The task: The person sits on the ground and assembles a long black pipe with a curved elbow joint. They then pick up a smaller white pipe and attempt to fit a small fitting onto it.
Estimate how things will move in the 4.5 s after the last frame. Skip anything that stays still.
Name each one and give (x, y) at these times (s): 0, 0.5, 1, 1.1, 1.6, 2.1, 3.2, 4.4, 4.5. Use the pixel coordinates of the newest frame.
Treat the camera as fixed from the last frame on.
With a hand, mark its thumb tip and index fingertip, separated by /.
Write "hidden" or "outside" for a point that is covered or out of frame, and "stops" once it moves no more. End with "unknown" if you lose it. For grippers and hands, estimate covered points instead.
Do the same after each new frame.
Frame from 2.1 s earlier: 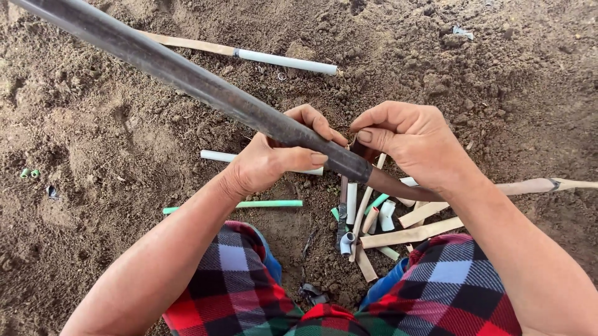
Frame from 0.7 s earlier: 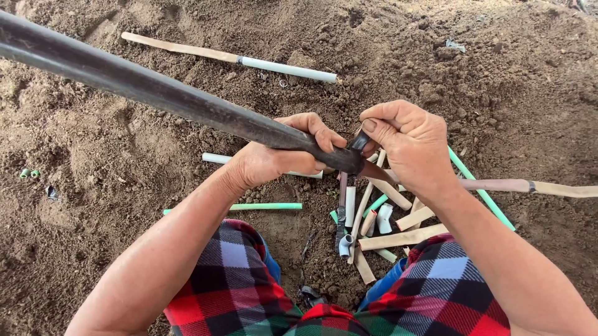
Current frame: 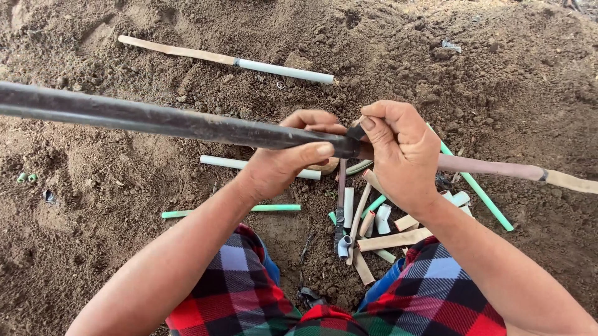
black rubber strip: (356, 133) (366, 142) (363, 146) (361, 147) (362, 140) (362, 140) (351, 160) (346, 141) (347, 140)
left hand: (329, 146)/(327, 125) (338, 156)/(334, 139) (336, 162)/(333, 144) (336, 163)/(334, 143) (332, 156)/(324, 131) (333, 158)/(326, 132) (331, 160)/(326, 136) (341, 152)/(320, 118) (342, 153)/(323, 120)
right hand: (366, 116)/(365, 111) (379, 122)/(382, 115) (380, 143)/(381, 132) (380, 146)/(381, 136) (372, 151)/(372, 129) (369, 152)/(376, 128) (357, 185)/(353, 171) (350, 145)/(352, 138) (352, 142)/(351, 135)

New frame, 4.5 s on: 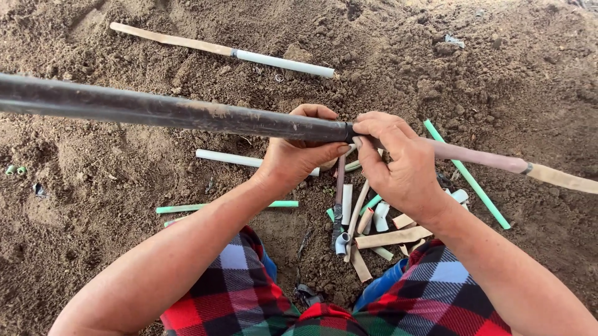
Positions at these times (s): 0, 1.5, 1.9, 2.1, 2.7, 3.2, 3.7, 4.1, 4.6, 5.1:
long black pipe with elbow and pinkish hose: (346, 133) (353, 136) (349, 135) (349, 137) (355, 141) (351, 141) (348, 137) (343, 134) (349, 135) (346, 131)
left hand: (346, 147)/(327, 113) (346, 153)/(344, 124) (352, 154)/(340, 123) (354, 154)/(341, 127) (356, 157)/(343, 129) (356, 156)/(342, 132) (351, 152)/(338, 127) (350, 147)/(335, 128) (349, 150)/(337, 128) (348, 147)/(340, 136)
right hand: (357, 136)/(356, 128) (382, 137)/(371, 130) (364, 134)/(359, 131) (364, 135)/(356, 133) (374, 133)/(366, 131) (365, 137)/(357, 136) (366, 136)/(359, 131) (361, 135)/(355, 134) (366, 131)/(359, 126) (362, 135)/(353, 124)

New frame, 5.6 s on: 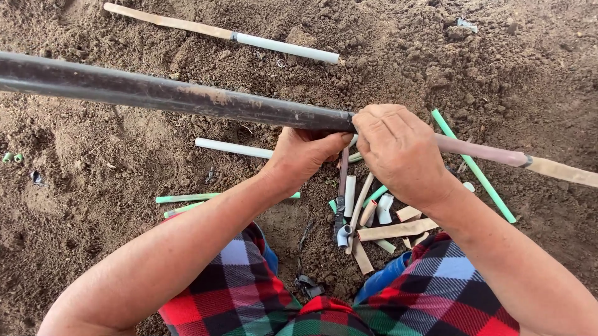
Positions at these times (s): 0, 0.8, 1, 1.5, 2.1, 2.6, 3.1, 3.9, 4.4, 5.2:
right hand: (357, 122)/(354, 116) (359, 123)/(354, 122) (366, 122)/(358, 117) (355, 124)/(348, 117) (369, 119)/(362, 116) (358, 123)/(351, 116) (361, 122)/(355, 120) (363, 121)/(356, 116) (357, 119)/(352, 117) (364, 119)/(355, 111)

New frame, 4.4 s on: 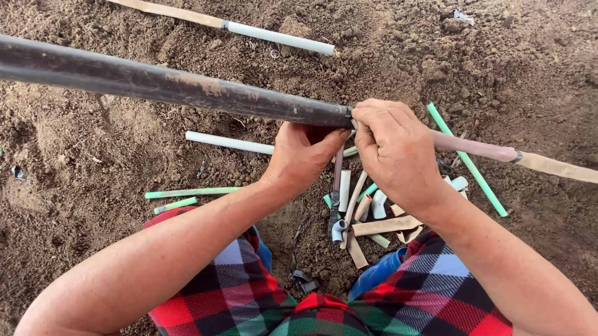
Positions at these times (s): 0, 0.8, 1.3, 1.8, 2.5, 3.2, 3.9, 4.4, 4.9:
long black pipe with elbow and pinkish hose: (347, 117) (351, 116) (353, 115) (363, 116) (354, 118) (352, 121) (358, 118) (348, 111) (346, 113)
black rubber strip: (351, 118) (356, 114) (357, 116) (369, 115) (358, 118) (358, 121) (364, 118) (353, 111) (351, 114)
left hand: (348, 134)/(336, 117) (351, 133)/(338, 116) (350, 132)/(338, 115) (352, 134)/(343, 119) (353, 134)/(340, 117) (356, 137)/(342, 117) (353, 137)/(340, 118) (344, 125)/(333, 120) (341, 124)/(329, 116)
right hand: (359, 114)/(354, 112) (367, 114)/(357, 105) (363, 113)/(356, 107) (384, 106)/(372, 102) (367, 115)/(361, 111) (362, 116)/(355, 109) (377, 114)/(368, 110) (363, 113)/(356, 103) (360, 111)/(354, 107)

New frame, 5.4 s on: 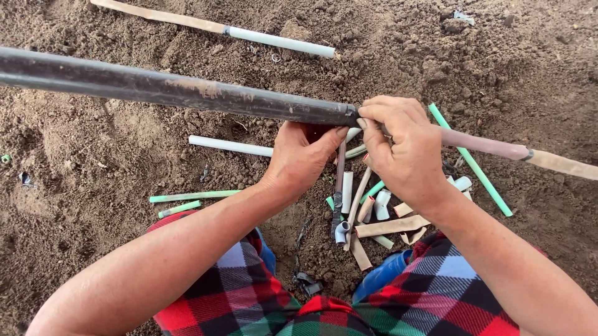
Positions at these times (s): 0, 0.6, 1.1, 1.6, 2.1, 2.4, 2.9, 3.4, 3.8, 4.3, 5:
long black pipe with elbow and pinkish hose: (351, 115) (354, 122) (359, 124) (355, 124) (345, 119) (346, 120) (359, 122) (363, 123) (346, 119) (349, 125) (347, 114)
black rubber strip: (356, 115) (359, 122) (364, 124) (364, 123) (351, 118) (351, 117) (364, 120) (368, 103) (359, 103) (351, 111) (344, 106)
left hand: (344, 129)/(332, 121) (351, 137)/(338, 121) (353, 140)/(340, 121) (340, 136)/(335, 124) (338, 135)/(335, 125) (340, 137)/(335, 125) (345, 136)/(340, 123) (347, 137)/(347, 124) (347, 122)/(338, 103) (349, 122)/(345, 108) (338, 128)/(338, 89)
right hand: (366, 114)/(361, 111) (368, 118)/(362, 119) (376, 121)/(368, 120) (375, 120)/(365, 115) (351, 119)/(352, 113) (354, 115)/(355, 115) (368, 111)/(370, 117) (382, 86)/(379, 92) (374, 89)/(370, 96) (362, 96)/(355, 103) (365, 106)/(355, 110)

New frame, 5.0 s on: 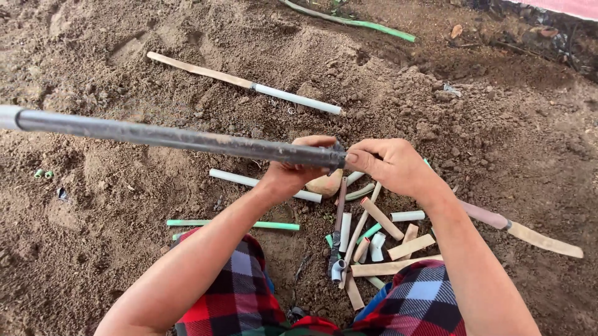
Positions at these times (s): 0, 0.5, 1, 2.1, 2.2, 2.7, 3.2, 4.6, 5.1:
long black pipe with elbow and pinkish hose: (338, 160) (333, 168) (337, 155) (331, 148) (329, 155) (342, 139) (326, 153) (323, 155) (315, 142)
black rubber strip: (336, 152) (327, 172) (324, 165) (308, 139) (258, 91) (263, 101) (267, 109) (320, 109) (326, 226)
left hand: (331, 170)/(332, 138) (337, 167)/(338, 150) (341, 170)/(341, 172) (293, 136)/(303, 142) (267, 121)/(283, 122) (295, 135)/(299, 151) (277, 110)/(285, 113) (288, 123)/(281, 100) (275, 112)/(274, 106)
right hand: (352, 155)/(345, 157) (342, 183)/(349, 178) (346, 167)/(353, 162) (337, 159)/(343, 152) (336, 162)/(342, 155) (349, 149)/(355, 142) (331, 169)/(338, 154) (333, 115)/(325, 108) (338, 222)/(333, 218)

